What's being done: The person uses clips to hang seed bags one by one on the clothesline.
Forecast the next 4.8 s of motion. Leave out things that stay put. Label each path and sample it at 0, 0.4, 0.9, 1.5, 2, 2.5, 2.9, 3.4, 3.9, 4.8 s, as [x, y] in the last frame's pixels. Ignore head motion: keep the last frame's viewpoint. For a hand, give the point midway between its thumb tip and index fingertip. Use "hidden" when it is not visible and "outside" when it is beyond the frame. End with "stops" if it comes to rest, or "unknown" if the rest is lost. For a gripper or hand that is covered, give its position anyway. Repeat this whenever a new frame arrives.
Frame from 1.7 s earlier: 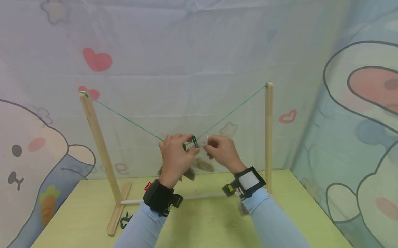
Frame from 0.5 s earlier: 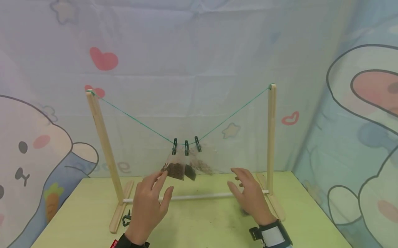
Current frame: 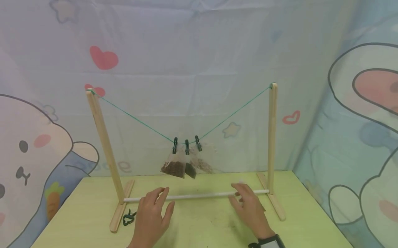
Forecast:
dark green clip: [129, 218] [129, 218] hidden hidden hidden hidden hidden [161, 216] [187, 209] [194, 208]
left hand: [179, 189] [179, 195] [163, 195] [152, 204] [150, 209] [150, 211] [151, 214] [172, 202] [191, 201] [197, 199]
right hand: [233, 185] [228, 190] [209, 195] [199, 199] [198, 200] [198, 201] [198, 203] [201, 197] [198, 201] [197, 201]

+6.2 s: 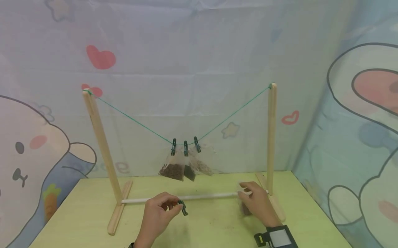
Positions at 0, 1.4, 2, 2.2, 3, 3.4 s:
dark green clip: [183, 207] [182, 209] [188, 207] [191, 201] [203, 160] [204, 145]
bag of brown seeds: [246, 205] [246, 208] [241, 214] [241, 214] [232, 186] [231, 171]
left hand: [189, 197] [188, 199] [193, 196] [196, 191] [206, 156] [207, 142]
right hand: [241, 183] [250, 191] [244, 196] [244, 197] [238, 172] [237, 157]

